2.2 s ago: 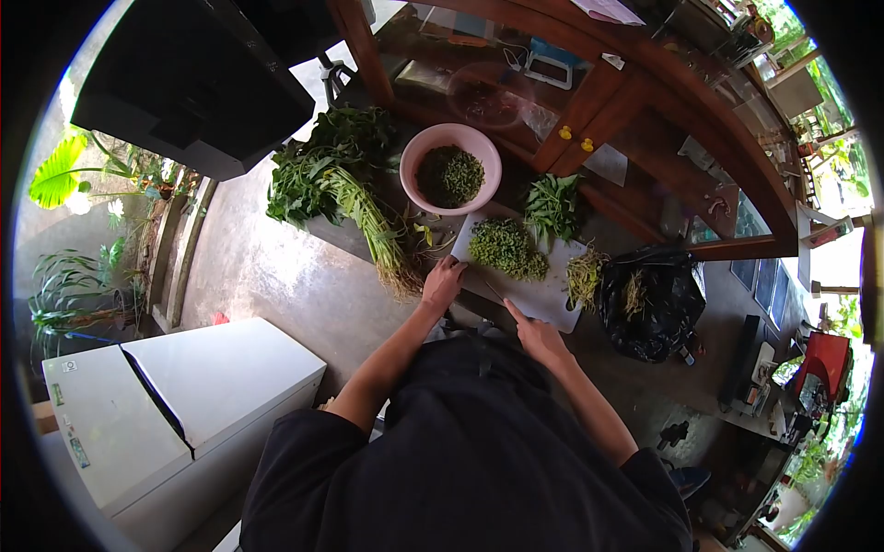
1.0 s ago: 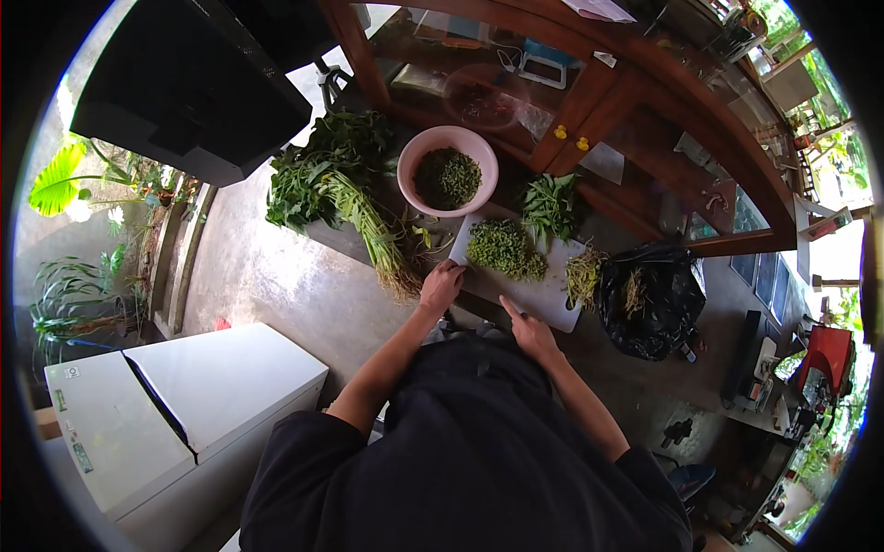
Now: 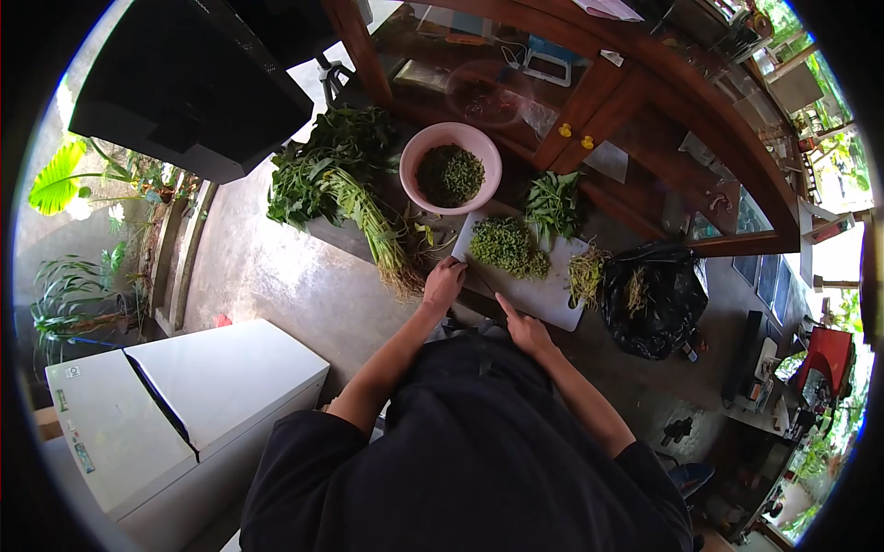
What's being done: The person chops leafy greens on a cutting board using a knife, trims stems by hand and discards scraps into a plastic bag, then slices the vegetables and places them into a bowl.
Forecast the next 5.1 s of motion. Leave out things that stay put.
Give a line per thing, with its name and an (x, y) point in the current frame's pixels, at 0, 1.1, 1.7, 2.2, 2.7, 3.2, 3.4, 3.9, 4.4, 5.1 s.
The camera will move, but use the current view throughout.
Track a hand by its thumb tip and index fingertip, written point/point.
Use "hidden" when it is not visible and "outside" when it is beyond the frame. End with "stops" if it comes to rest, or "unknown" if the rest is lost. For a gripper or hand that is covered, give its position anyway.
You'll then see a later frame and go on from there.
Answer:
right hand: (510, 318)/(502, 288) (511, 320)/(502, 291) (519, 321)/(512, 290) (518, 329)/(511, 297) (520, 328)/(511, 297) (518, 318)/(510, 290) (518, 318)/(509, 290) (519, 319)/(506, 292) (526, 317)/(510, 293) (531, 315)/(516, 286)

